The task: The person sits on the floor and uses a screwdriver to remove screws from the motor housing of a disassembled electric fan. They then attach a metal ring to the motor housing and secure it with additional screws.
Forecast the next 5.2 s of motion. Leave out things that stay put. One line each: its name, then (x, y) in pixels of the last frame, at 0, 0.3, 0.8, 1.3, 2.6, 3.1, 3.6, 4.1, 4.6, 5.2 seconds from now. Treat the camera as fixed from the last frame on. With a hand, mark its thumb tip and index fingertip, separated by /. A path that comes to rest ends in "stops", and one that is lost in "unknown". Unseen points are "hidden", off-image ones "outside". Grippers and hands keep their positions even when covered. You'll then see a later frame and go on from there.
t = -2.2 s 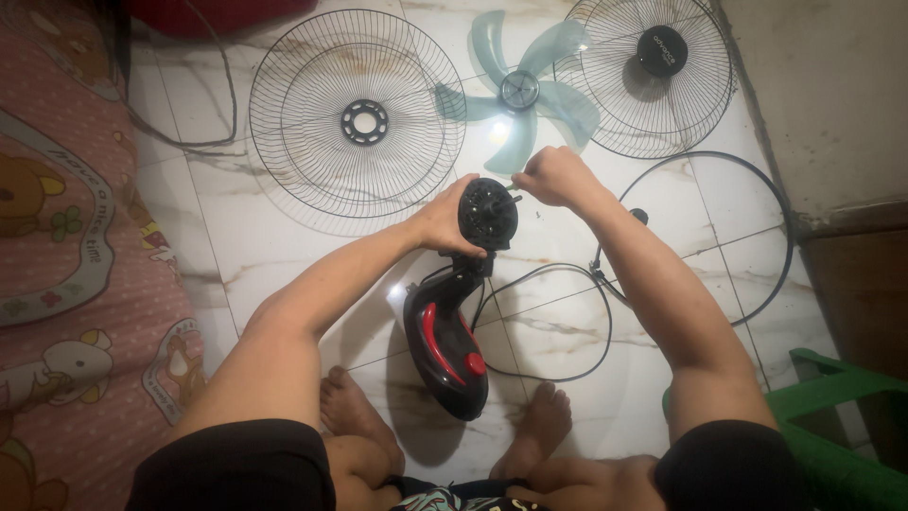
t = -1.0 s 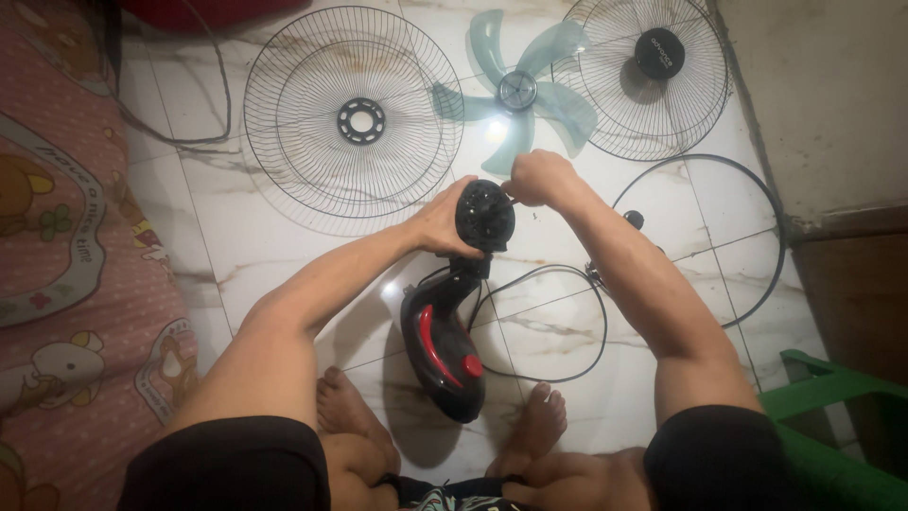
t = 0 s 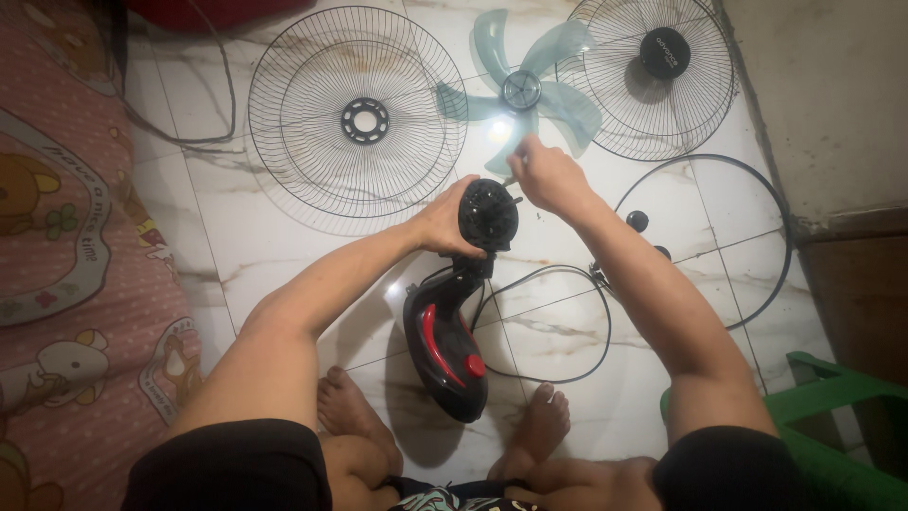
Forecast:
green-handled screwdriver: (512, 179) (511, 181) (518, 179) (519, 176) (513, 184) (514, 182) (515, 181) (517, 166) (491, 175) (492, 169)
right hand: (510, 162)/(522, 152) (516, 172)/(522, 152) (520, 165)/(525, 153) (517, 175)/(516, 153) (513, 186)/(524, 174) (528, 178)/(520, 174) (530, 181)/(507, 171) (517, 181)/(515, 174) (499, 195)/(496, 189) (501, 196)/(499, 191)

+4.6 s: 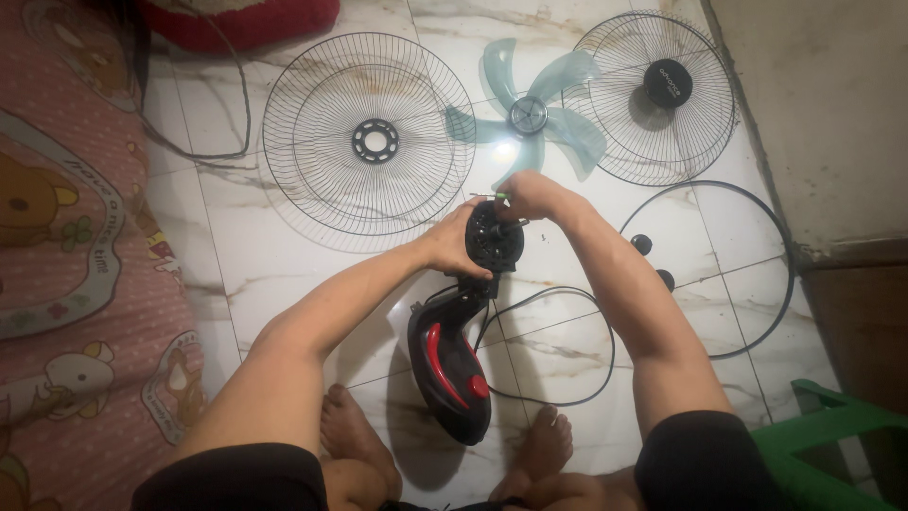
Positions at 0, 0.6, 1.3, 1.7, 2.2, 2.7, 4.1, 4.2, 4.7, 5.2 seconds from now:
green-handled screwdriver: (497, 196) (497, 190) (515, 172) (563, 213) (560, 223) (576, 228) (529, 238) (529, 237) (525, 226) (523, 216)
left hand: (486, 279)/(490, 200) (486, 276)/(483, 197) (485, 276)/(483, 195) (484, 276)/(484, 197) (483, 277)/(483, 198) (484, 278)/(482, 196) (486, 265)/(480, 184) stops
right hand: (504, 216)/(501, 210) (505, 217)/(504, 212) (511, 202)/(511, 196) (554, 229)/(555, 226) (550, 236)/(553, 229) (584, 240)/(579, 228) (537, 238)/(539, 236) (535, 237)/(538, 235) (529, 227)/(536, 227) (524, 213)/(543, 231)

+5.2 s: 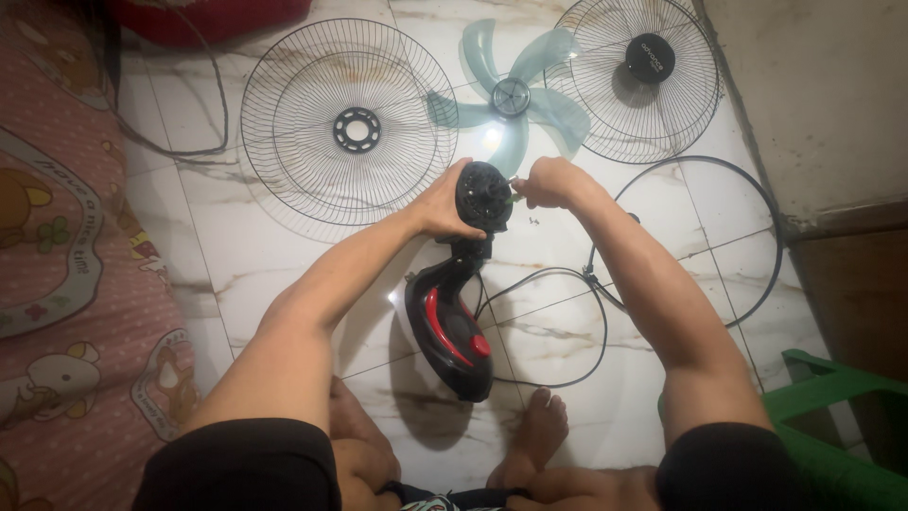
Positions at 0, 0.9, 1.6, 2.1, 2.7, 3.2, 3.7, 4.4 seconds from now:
right hand: (515, 185)/(534, 203) (511, 202)/(518, 198) (506, 198)/(514, 183) (511, 180)/(518, 162) (504, 169)/(528, 176) (507, 174)/(513, 163) (514, 178)/(517, 156) (514, 173)/(516, 160)

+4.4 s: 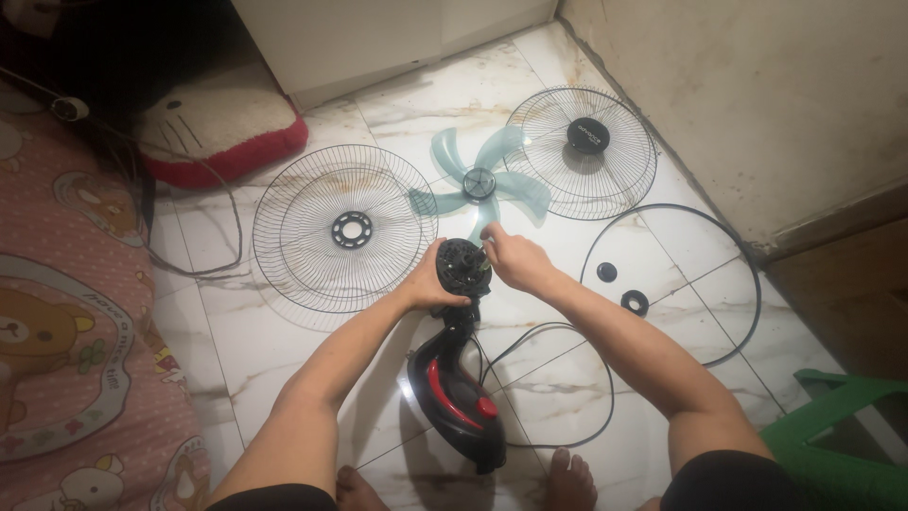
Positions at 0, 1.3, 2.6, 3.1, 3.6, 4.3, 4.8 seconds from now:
green-handled screwdriver: (485, 253) (485, 250) (484, 258) (488, 255) (475, 261) (480, 273) (473, 276)
right hand: (486, 247)/(487, 237) (485, 252)/(490, 236) (484, 258)/(493, 252) (508, 267)/(499, 260) (487, 268)/(493, 260) (480, 282)/(477, 269) (473, 281)/(474, 274)

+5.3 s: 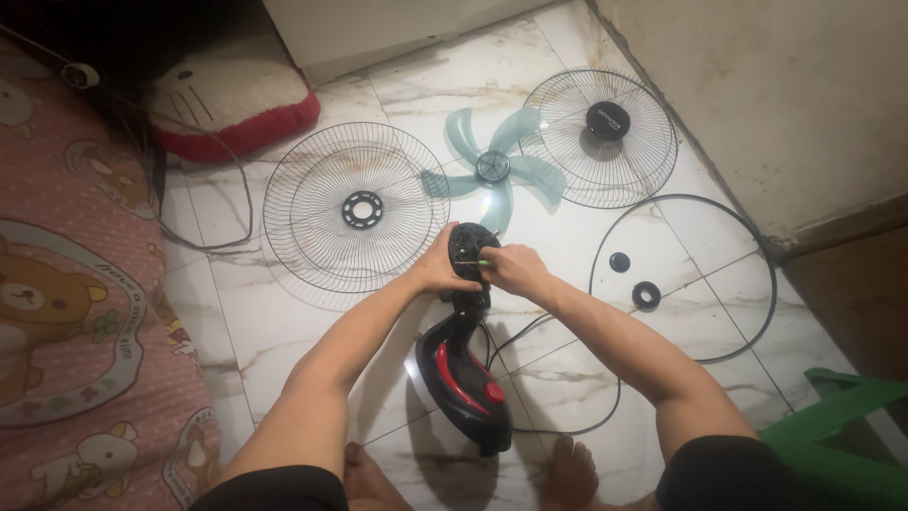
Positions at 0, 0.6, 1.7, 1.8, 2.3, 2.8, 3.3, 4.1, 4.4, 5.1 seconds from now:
green-handled screwdriver: (481, 263) (480, 265) (509, 252) (509, 252) (507, 253) (501, 247) (502, 251) (505, 249) (487, 260) (479, 276)
right hand: (481, 271)/(486, 262) (480, 273)/(484, 261) (510, 253)/(515, 249) (509, 252)/(514, 249) (506, 255)/(512, 252) (500, 251)/(494, 237) (498, 254)/(492, 244) (506, 259)/(507, 244) (486, 270)/(485, 258) (485, 276)/(487, 265)

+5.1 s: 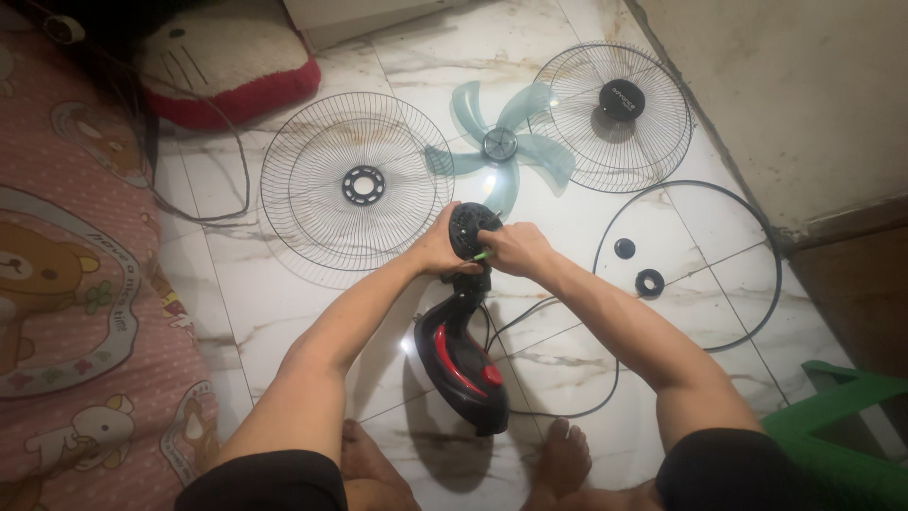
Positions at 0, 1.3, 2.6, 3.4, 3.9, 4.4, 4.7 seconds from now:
green-handled screwdriver: (481, 255) (513, 235) (500, 222) (503, 224) (508, 228) (486, 250) (482, 257)
right hand: (487, 256)/(490, 245) (517, 236)/(519, 231) (501, 222)/(505, 218) (504, 231)/(508, 225) (518, 233)/(520, 218) (491, 254)/(491, 244) (488, 252)/(490, 242)

